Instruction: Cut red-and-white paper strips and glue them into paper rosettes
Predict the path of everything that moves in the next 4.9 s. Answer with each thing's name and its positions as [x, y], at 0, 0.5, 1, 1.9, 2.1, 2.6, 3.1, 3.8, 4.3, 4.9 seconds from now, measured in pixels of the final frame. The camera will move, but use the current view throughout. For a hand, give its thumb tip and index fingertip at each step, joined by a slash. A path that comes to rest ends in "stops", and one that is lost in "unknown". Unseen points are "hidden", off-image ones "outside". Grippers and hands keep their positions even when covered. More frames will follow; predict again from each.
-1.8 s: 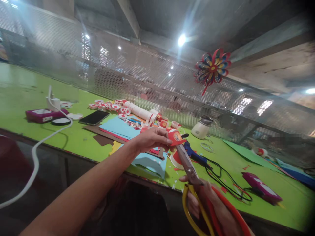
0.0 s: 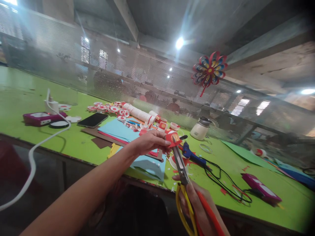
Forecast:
scissors with red and yellow handles: [187, 186] [186, 187] [185, 185] [183, 182] [183, 178] [188, 178] [190, 178] [192, 176] stops
red-and-white printed paper cup piece: [172, 138] [172, 139] [173, 140] [171, 139] [170, 139] [169, 138] [164, 135] [168, 132] stops
left hand: [171, 144]/[171, 147] [170, 144]/[169, 147] [170, 145]/[170, 149] [170, 144]/[169, 147] [170, 144]/[168, 146] [168, 141]/[163, 139] [162, 137]/[160, 135] [166, 135]/[161, 132] [167, 136]/[162, 133] [167, 137]/[164, 132]

